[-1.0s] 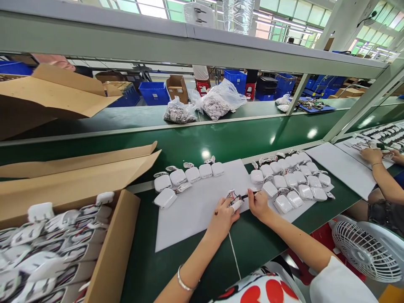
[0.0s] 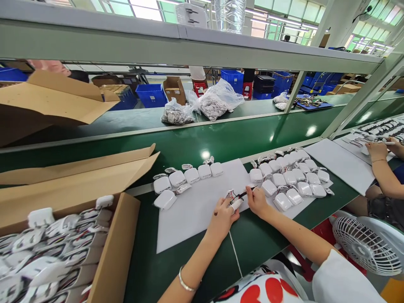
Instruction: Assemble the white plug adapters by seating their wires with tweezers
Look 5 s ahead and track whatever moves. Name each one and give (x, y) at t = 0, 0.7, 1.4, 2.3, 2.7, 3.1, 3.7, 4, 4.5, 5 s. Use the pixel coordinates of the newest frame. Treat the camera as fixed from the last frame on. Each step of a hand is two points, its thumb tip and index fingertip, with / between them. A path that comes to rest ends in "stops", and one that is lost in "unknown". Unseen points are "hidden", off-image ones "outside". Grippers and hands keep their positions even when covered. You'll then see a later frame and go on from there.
left hand: (235, 208)/(240, 202) (236, 208)/(240, 205) (237, 207)/(242, 203) (236, 206)/(243, 200) (236, 207)/(241, 202) (236, 206)/(241, 201) (241, 208)/(242, 204) (242, 209)/(243, 208) (241, 208)/(242, 212) (239, 210)/(243, 200)
right hand: (247, 188)/(246, 197) (243, 189)/(244, 197) (247, 182)/(250, 193) (245, 183)/(247, 193) (248, 186)/(250, 195) (245, 189)/(248, 201) (244, 178)/(257, 190) (242, 183)/(251, 195) (240, 188)/(244, 199) (247, 188)/(253, 199)

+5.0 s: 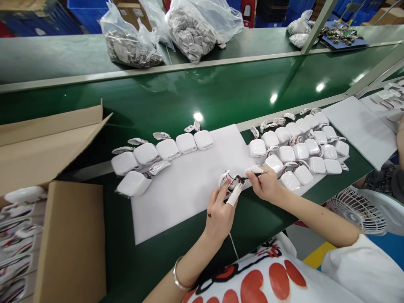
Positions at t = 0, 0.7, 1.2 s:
black tweezers: (250, 177) (252, 166) (245, 173)
left hand: (235, 195)/(241, 185) (237, 191)/(233, 175) (238, 191)/(232, 175)
right hand: (247, 175)/(255, 186) (243, 165)/(250, 177) (235, 171)/(244, 179)

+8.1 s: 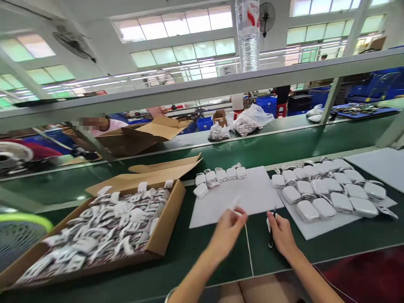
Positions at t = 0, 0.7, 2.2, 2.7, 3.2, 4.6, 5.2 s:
black tweezers: (273, 227) (256, 212) (263, 205) (263, 212) (260, 204) (266, 194) (266, 196)
white plug adapter with wires: (201, 190) (204, 196) (245, 195) (247, 199) stops
right hand: (268, 213)/(272, 229) (243, 214)/(241, 219) (255, 203)/(251, 203) (260, 203)/(254, 207) (248, 203)/(254, 202) (265, 179)/(263, 190) (261, 194)/(261, 200)

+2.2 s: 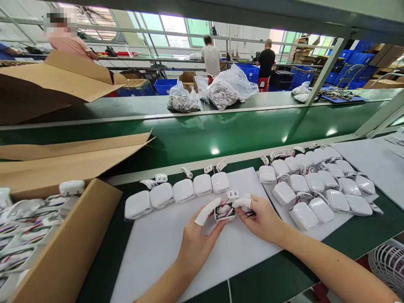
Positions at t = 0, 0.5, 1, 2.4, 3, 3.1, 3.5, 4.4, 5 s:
black tweezers: (249, 215) (249, 222) (246, 213) (256, 201) (260, 210) (260, 211) (247, 200) (247, 199) (264, 202)
white plug adapter with wires: (224, 211) (227, 216) (226, 217) (229, 213) (229, 217) (229, 218) (232, 217) (231, 216) (234, 216)
left hand: (224, 220)/(219, 202) (229, 221)/(224, 203) (230, 222)/(223, 205) (233, 223)/(237, 221) stops
right hand: (239, 212)/(232, 211) (245, 210)/(236, 213) (229, 215)/(237, 210) (256, 177)/(251, 192) (253, 207)/(251, 215) (251, 210)/(250, 217) (241, 191)/(251, 212) (238, 190)/(246, 211) (258, 195)/(256, 213)

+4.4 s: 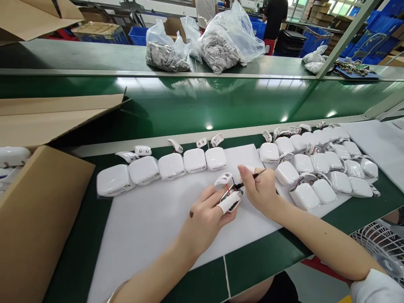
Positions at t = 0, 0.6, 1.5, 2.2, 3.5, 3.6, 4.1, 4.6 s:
black tweezers: (250, 178) (274, 184) (263, 185) hidden (254, 190) (263, 190) (263, 191) (268, 190)
right hand: (240, 169)/(247, 192) (270, 175)/(260, 194) (254, 171)/(255, 198) unknown

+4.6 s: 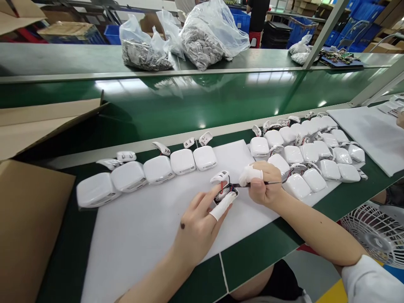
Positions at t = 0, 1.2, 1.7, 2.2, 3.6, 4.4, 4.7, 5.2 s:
black tweezers: (254, 184) (240, 182) (244, 176) (247, 171) (241, 179) (248, 177) (251, 176) (242, 180)
right hand: (251, 182)/(243, 190) (225, 180)/(235, 188) unknown

